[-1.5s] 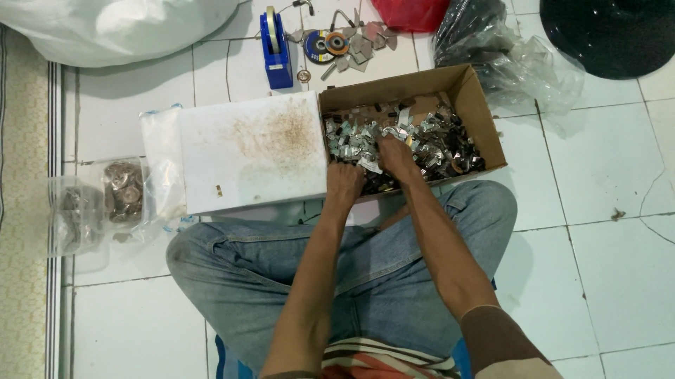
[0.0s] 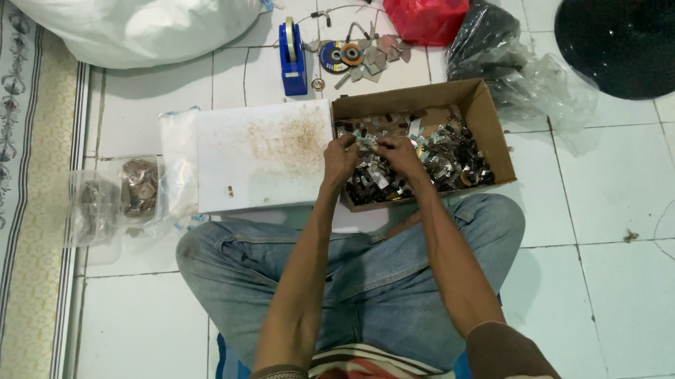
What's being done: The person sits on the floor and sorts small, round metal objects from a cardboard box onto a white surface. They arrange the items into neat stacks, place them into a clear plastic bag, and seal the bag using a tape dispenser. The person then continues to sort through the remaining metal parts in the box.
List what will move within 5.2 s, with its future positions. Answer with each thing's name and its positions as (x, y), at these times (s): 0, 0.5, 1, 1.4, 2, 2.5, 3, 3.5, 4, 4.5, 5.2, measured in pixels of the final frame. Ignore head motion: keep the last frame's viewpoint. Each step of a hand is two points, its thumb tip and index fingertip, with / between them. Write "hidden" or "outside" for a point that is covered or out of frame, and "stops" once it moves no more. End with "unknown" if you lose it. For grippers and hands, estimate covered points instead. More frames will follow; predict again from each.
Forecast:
pair of silver metal clasp pieces: (366, 145) (372, 147) (376, 142) (374, 139) (352, 129) (308, 118) (301, 118) stops
left hand: (356, 140)/(354, 136) (367, 148)/(365, 144) (379, 149)/(374, 141) (371, 140)/(369, 138) (350, 129)/(342, 126) (299, 124)/(291, 113) (345, 122)/(346, 115) (360, 153)/(367, 142) (362, 147)/(365, 144) (365, 146)/(365, 144) (364, 158)/(364, 164)
right hand: (371, 149)/(374, 143) (377, 147)/(380, 141) (378, 144)/(379, 141) (376, 139)/(376, 139) (357, 130)/(360, 128) (314, 118)/(313, 119) (379, 134)/(381, 131) (372, 153)/(371, 151) (376, 148)/(379, 143) (377, 151)/(375, 147) (384, 151)/(383, 149)

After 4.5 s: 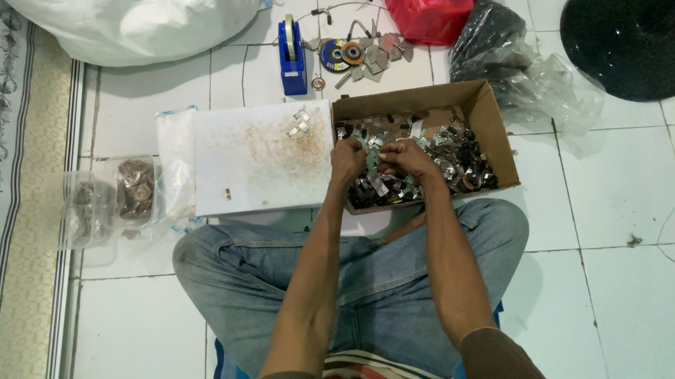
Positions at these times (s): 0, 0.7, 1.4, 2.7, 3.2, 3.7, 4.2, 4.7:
small silver metal clasp: hidden hidden hidden (371, 148) (373, 147) (369, 149) (367, 143) (308, 139)
left hand: (366, 152)/(366, 149) (364, 164)/(364, 169) (364, 173)/(366, 154) (362, 146)/(365, 144) (371, 150)/(368, 146) (370, 149)/(362, 143) (368, 143)/(360, 139) (311, 138)/(306, 137)
right hand: (378, 158)/(376, 153) (385, 158)/(384, 155) (379, 154)/(380, 153) (373, 146)/(377, 144) (376, 142)/(380, 137) (374, 146)/(375, 138) (373, 142)/(374, 135) (334, 124)/(340, 119)

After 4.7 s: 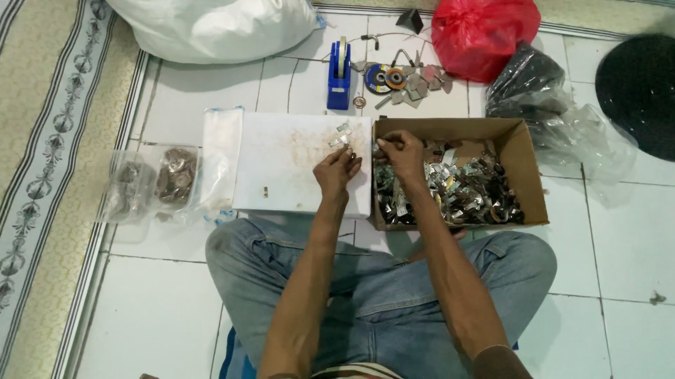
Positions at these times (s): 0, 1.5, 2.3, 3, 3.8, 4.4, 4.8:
small silver metal clasp: (349, 151) (339, 140) stops
left hand: (353, 150)/(347, 149) (388, 195)/(388, 202) (387, 192)/(389, 206) (385, 199)/(390, 206) (386, 197)/(392, 205) (392, 190)/(394, 200) (401, 175)/(401, 166)
right hand: (378, 140)/(383, 137) (424, 180)/(426, 181) (414, 175)/(413, 170) (421, 179)/(426, 179) (407, 191)/(408, 190) (398, 185)/(399, 179) (404, 166)/(406, 161)

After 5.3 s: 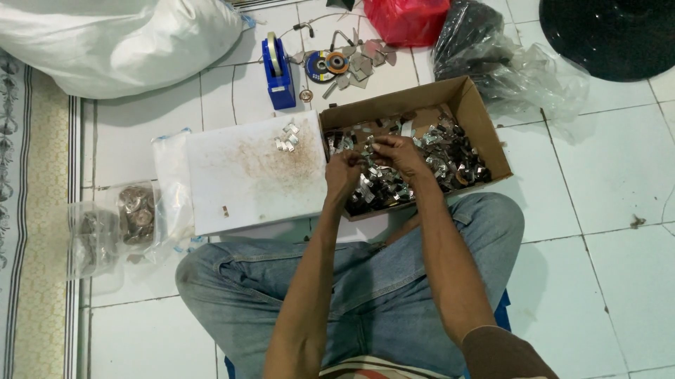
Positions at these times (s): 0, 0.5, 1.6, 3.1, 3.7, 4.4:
small silver metal clasp: (368, 147) (364, 152) (360, 146) (300, 135) stops
left hand: (364, 166)/(365, 158) (364, 152)/(366, 142) (363, 145)/(356, 142) (369, 157)/(373, 150) (362, 179)/(362, 184) (364, 181)/(364, 185)
right hand: (372, 146)/(372, 139) (363, 159)/(362, 150) (365, 144)/(367, 138) (391, 152)/(388, 142) (376, 144)/(377, 134) (383, 157)/(384, 152)

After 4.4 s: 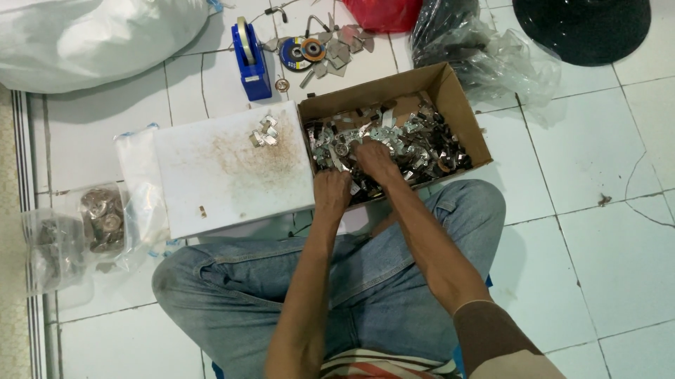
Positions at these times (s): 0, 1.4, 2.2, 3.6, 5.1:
small gold-tinted metal clasp: hidden (356, 141) (353, 151) (351, 141) (252, 145)
left hand: (342, 184)/(342, 188) (353, 153)/(356, 152) (357, 158)/(358, 153) (352, 146)/(349, 142) (343, 148)/(345, 143)
right hand: (360, 156)/(361, 151) (362, 140)/(362, 133) (354, 153)/(354, 147) (348, 141)/(350, 134) (375, 150)/(379, 150)

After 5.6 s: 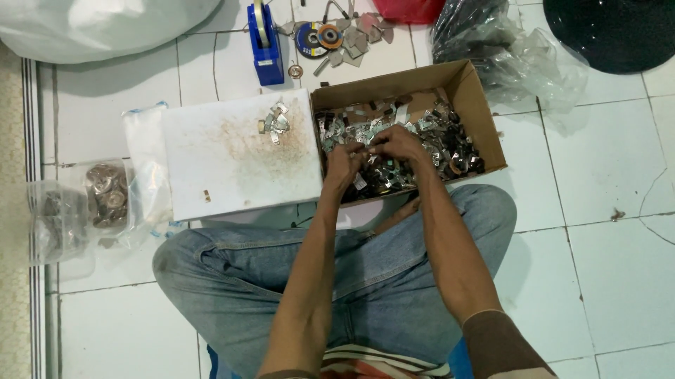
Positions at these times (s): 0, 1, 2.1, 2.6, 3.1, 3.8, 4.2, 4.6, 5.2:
shiny metal clasp piece: hidden hidden hidden hidden hidden (363, 151) (362, 147) (363, 144) (281, 124)
left hand: (366, 154)/(367, 146) (370, 151)/(368, 146) (351, 163)/(353, 155) (360, 159)/(363, 154) (353, 162)/(355, 156) (361, 146)/(360, 142) (363, 148)/(358, 143) (367, 144)/(361, 140) (283, 131)/(277, 121)
right hand: (371, 154)/(371, 150) (368, 162)/(359, 161) (371, 160)/(370, 159) (368, 156)/(363, 152) (378, 160)/(371, 153) (365, 148)/(366, 146) (367, 148)/(367, 138) (361, 142)/(363, 134) (283, 122)/(281, 115)

